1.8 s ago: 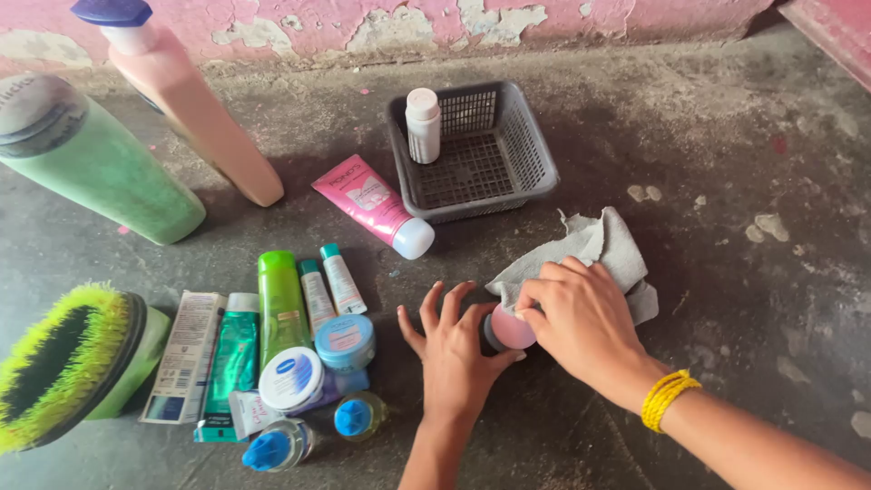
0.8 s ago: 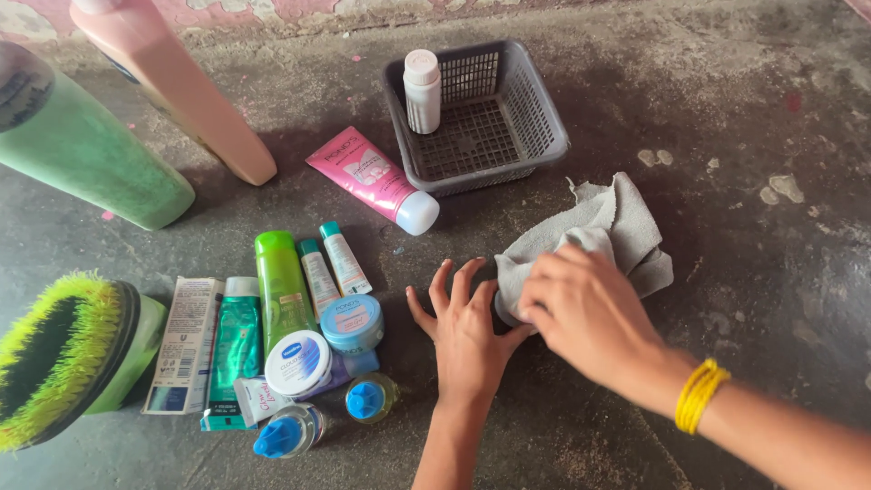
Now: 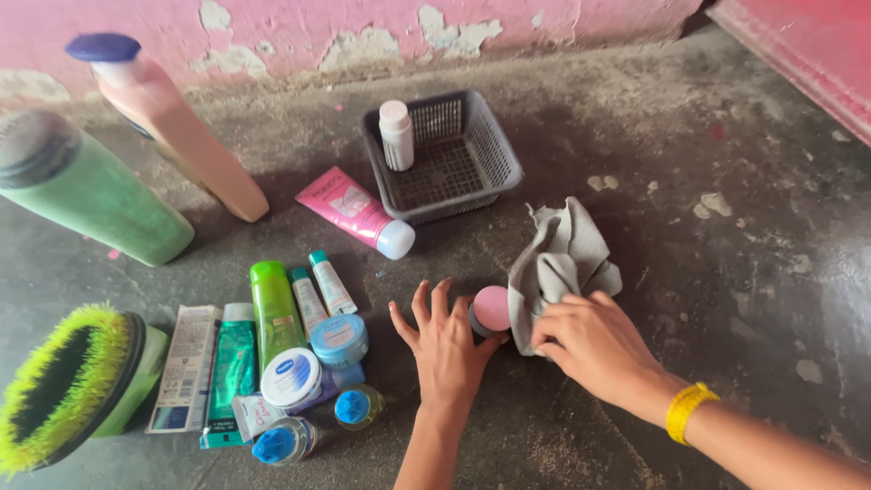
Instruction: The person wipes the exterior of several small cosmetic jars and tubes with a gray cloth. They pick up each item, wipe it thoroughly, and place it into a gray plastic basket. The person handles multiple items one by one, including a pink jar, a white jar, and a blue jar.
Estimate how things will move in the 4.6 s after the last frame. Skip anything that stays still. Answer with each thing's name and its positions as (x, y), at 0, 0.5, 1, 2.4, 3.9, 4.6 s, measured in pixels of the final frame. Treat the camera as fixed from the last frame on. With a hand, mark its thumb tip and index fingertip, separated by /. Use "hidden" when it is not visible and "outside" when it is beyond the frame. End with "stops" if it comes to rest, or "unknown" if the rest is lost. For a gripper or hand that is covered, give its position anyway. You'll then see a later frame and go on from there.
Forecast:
gray cloth: (561, 265) (580, 270) (581, 282) (548, 251) (535, 291) (522, 301)
small jar with pink lid: (491, 312) (494, 311) (545, 280) (556, 276) (506, 284) (485, 276)
left hand: (499, 343)/(465, 300) (490, 338)/(491, 287) (571, 310)/(542, 250) (506, 240)/(565, 277) (460, 255)/(509, 305) (472, 274)/(456, 253)
right hand: (543, 350)/(541, 346) (638, 262)/(636, 257) (587, 263)/(595, 261) (578, 259)/(572, 250) (526, 254)/(532, 253) (525, 263)/(514, 276)

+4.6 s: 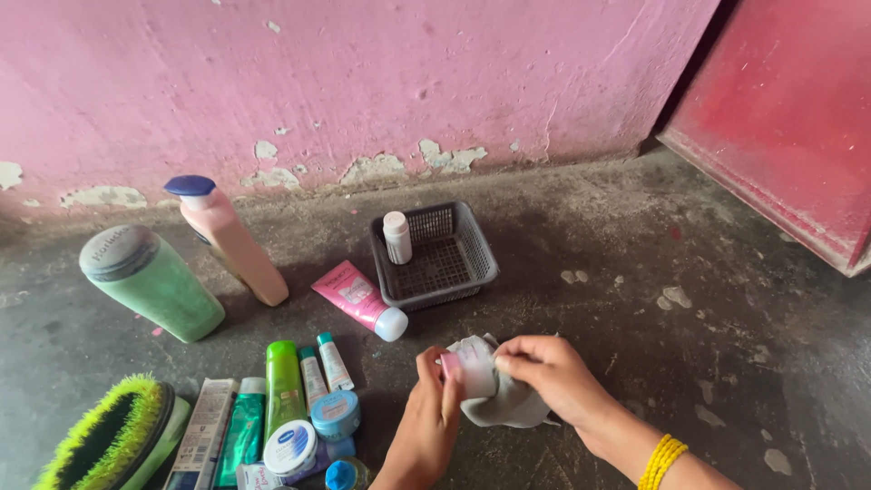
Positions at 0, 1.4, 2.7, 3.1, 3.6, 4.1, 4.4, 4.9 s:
gray cloth: (504, 395) (586, 334) stops
small jar with pink lid: (468, 372) (489, 345) (480, 302) (456, 302) (446, 283) (436, 273) stops
gray plastic basket: (434, 255) (434, 255) (440, 290) (445, 289) (443, 287) (441, 284) (444, 283) (435, 288)
left hand: (455, 369)/(444, 350) (457, 356)/(432, 306) (444, 371)/(423, 317) (447, 359)/(426, 351) (447, 361)/(427, 351) (445, 361)/(426, 350) (449, 355)/(429, 343) (412, 359)/(391, 312)
right hand: (502, 361)/(493, 372) (482, 364)/(497, 325) (482, 317)/(481, 279) (467, 319)/(452, 284) (465, 314)/(455, 299) (470, 309)/(444, 289) (466, 320)/(436, 289) (472, 377)/(426, 323)

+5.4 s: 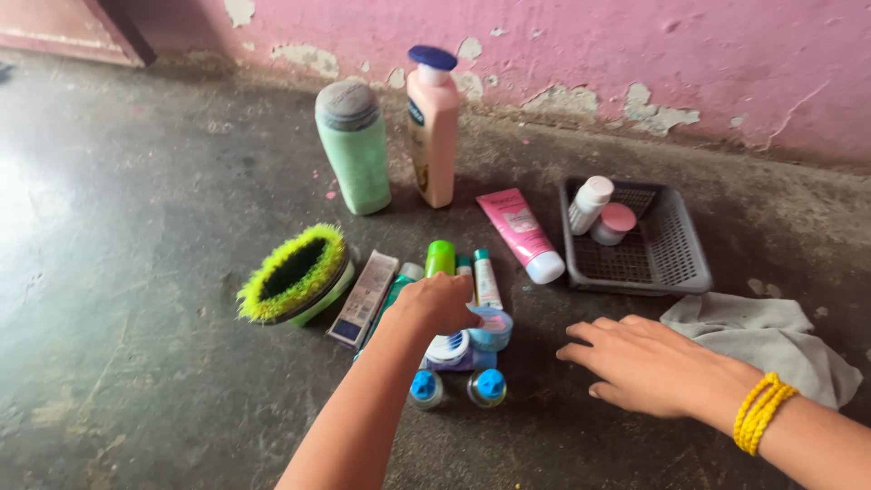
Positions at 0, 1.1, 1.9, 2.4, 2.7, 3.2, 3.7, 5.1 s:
white Vaseline jar: (448, 346) (637, 326) (638, 355) (629, 362) (633, 377) (650, 370) (634, 395) (679, 369)
left hand: (479, 324)/(461, 297) (616, 284)/(624, 324) (627, 329)/(622, 351) (613, 336)/(607, 361) (610, 350)/(608, 359) (640, 343)/(625, 348) (621, 370)/(604, 380) (632, 391)/(596, 336)
right hand: (600, 394)/(560, 350) (650, 322)/(639, 306) (635, 375)/(631, 329) (625, 391)/(625, 337) (642, 412)/(634, 336) (661, 417)/(664, 330) (635, 429)/(626, 360) (670, 399)/(676, 341)

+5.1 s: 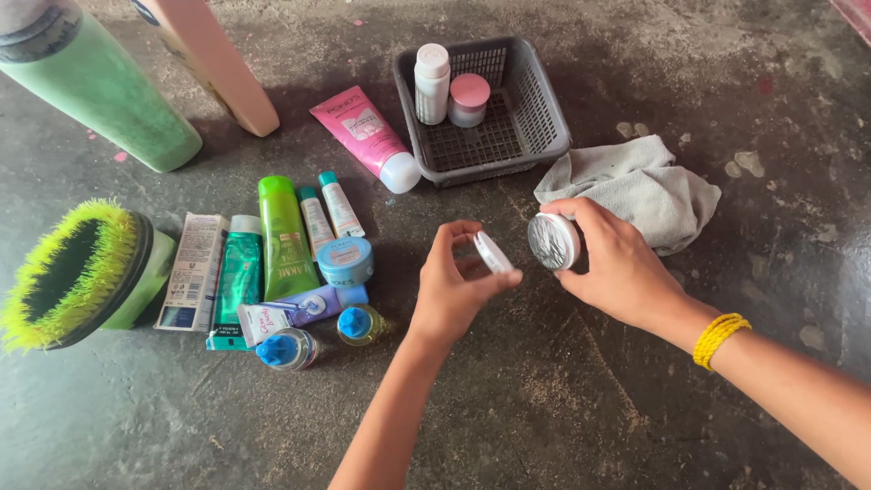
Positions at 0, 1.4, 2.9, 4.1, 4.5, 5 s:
white Vaseline jar: (554, 241) (522, 257) (508, 274) (485, 259) (514, 235) (525, 253)
left hand: (519, 275)/(479, 228) (488, 265)/(500, 260) (453, 248)/(474, 256) (452, 240)/(469, 201) (513, 279)/(501, 205) (539, 296)/(509, 218)
right hand: (557, 271)/(553, 209) (520, 294)/(523, 227) (520, 254)/(513, 240) (489, 291)/(490, 231) (524, 236)/(509, 221) (530, 216)/(525, 268)

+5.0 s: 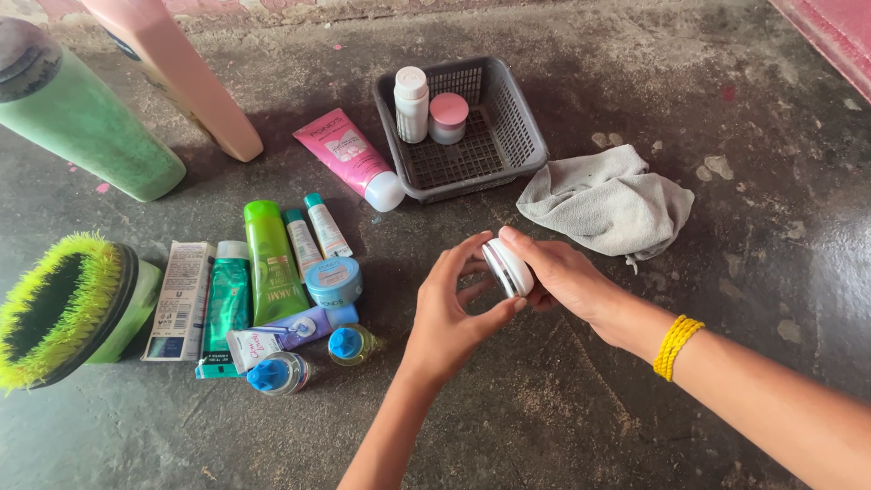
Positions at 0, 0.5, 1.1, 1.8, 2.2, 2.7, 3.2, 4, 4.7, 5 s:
white Vaseline jar: (508, 267) (515, 269) (520, 268) (508, 261) (501, 258) (507, 267) (497, 247) (493, 243) (499, 233) (503, 234)
left hand: (523, 308)/(490, 233) (532, 290)/(491, 244) (534, 301)/(503, 237) (519, 281)/(492, 236) (511, 277)/(482, 233) (521, 306)/(490, 231) (484, 245)/(503, 239) (486, 235)/(483, 229) (486, 242)/(478, 221) (502, 248)/(498, 231)
right hand: (510, 231)/(509, 281) (521, 237)/(506, 256) (527, 238)/(507, 250) (509, 240)/(493, 244) (507, 245)/(490, 233) (507, 230)/(497, 263) (518, 228)/(500, 215) (504, 237)/(504, 224) (506, 236)/(515, 225) (515, 254)/(518, 222)

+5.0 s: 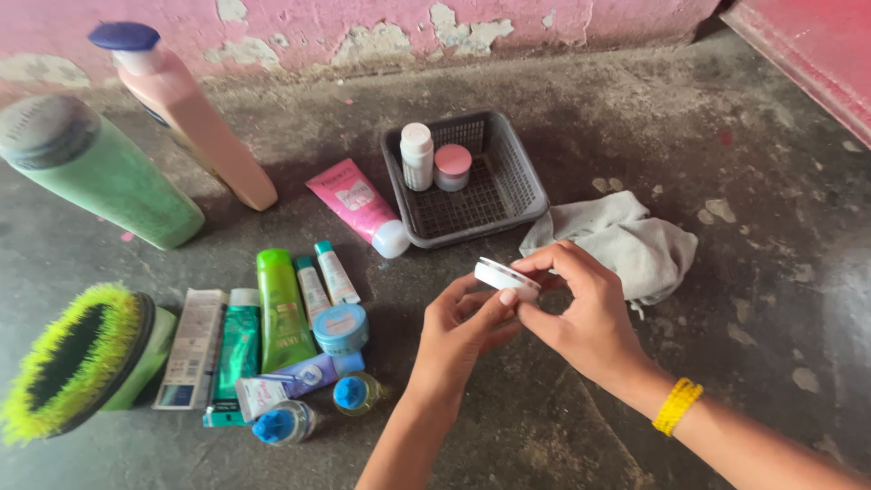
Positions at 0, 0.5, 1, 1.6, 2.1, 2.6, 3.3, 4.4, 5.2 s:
gray cloth: (615, 245) (615, 245) (615, 245) (615, 245) (615, 245) (598, 242) (593, 241) (574, 243) (550, 239)
white Vaseline jar: (506, 279) (491, 286) (499, 283) (505, 310) (508, 309) (491, 326) (487, 325) (481, 315) (478, 313)
left hand: (505, 294)/(502, 274) (503, 319)/(481, 263) (517, 319)/(479, 253) (522, 334)/(486, 280) (526, 334)/(488, 279) (502, 357)/(494, 290) (501, 350)/(474, 297) (495, 341)/(473, 291) (494, 336)/(463, 290)
right hand: (518, 299)/(520, 268) (516, 309)/(491, 254) (518, 278)/(489, 277) (529, 294)/(507, 303) (650, 294)/(667, 267) (649, 253)/(662, 232) (645, 253)/(648, 236) (510, 324)/(508, 312) (524, 326)/(500, 310)

